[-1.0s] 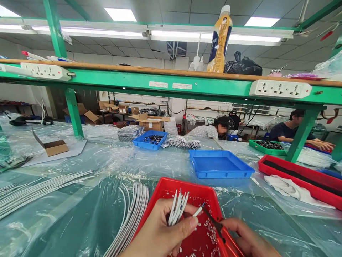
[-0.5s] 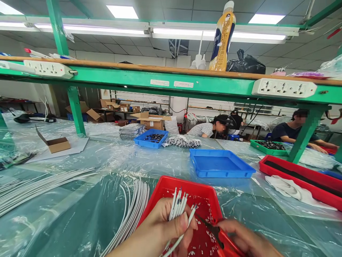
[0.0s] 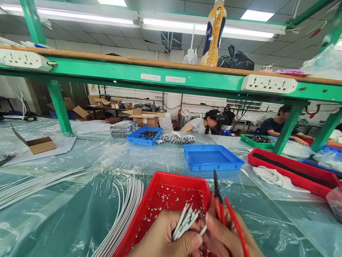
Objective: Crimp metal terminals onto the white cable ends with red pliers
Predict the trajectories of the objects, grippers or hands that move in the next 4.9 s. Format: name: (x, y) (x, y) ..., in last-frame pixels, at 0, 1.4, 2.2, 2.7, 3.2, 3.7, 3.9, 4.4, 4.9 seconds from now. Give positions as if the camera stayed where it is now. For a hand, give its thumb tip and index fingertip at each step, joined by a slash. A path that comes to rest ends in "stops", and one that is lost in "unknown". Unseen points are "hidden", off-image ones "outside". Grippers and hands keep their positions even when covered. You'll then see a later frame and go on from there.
red-handled cutting pliers: (220, 208) (220, 210) (220, 213) (219, 211) (224, 212) (227, 216) (226, 217) (227, 216) (230, 218)
left hand: (208, 239)/outside (201, 229)/(207, 250) (204, 234)/(195, 242) unknown
right hand: (207, 216)/(209, 242) (208, 211)/(210, 235) (198, 218)/(203, 224) (207, 204)/(210, 235) (200, 214)/(197, 222) (203, 214)/(204, 224) (198, 218)/(201, 227) (200, 216)/(194, 219) (200, 218)/(195, 221)

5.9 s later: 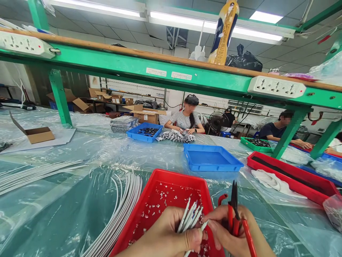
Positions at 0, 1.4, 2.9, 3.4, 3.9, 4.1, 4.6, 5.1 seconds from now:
red-handled cutting pliers: (235, 221) (222, 214) hidden hidden (230, 211) (219, 210) (222, 213) (211, 211)
bunch of white cables: (188, 224) (184, 219) (169, 204) (169, 207) (175, 213) (182, 220) (178, 216) (186, 229)
left hand: (205, 231)/(198, 242) (198, 219)/(200, 230) (192, 199)/(184, 204) (195, 206)/(184, 209) (189, 208)/(189, 221) (202, 219)/(198, 249) (202, 222)/(192, 226) (206, 242)/outside
right hand: (201, 222)/(197, 228) (198, 210)/(194, 224) unknown

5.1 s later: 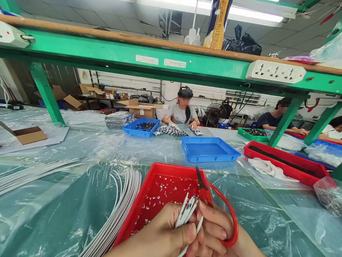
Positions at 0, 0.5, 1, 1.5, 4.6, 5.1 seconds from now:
red-handled cutting pliers: (208, 200) (234, 192) (211, 197) (216, 208) hidden hidden
bunch of white cables: (183, 219) (182, 213) (182, 216) (179, 213) (165, 205) (179, 222)
left hand: (203, 231)/(201, 254) (196, 215)/(197, 231) (200, 225)/(200, 240) (200, 230)/(185, 229) (186, 203)/(185, 222) (209, 241)/(199, 241)
right hand: (203, 203)/(206, 222) (221, 194)/(219, 209) (200, 202)/(209, 232) (197, 217)/(196, 216) unknown

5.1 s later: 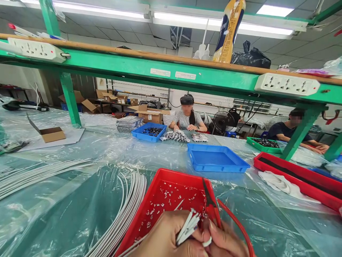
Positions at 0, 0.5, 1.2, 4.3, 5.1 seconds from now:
red-handled cutting pliers: hidden hidden (225, 218) (224, 218) (213, 219)
bunch of white cables: (185, 231) (184, 224) (188, 225) (186, 225) (185, 228)
left hand: (216, 256)/(206, 255) (210, 244)/(195, 242) (209, 242)/(203, 244) (212, 245)/(194, 244) (209, 249)/(198, 250)

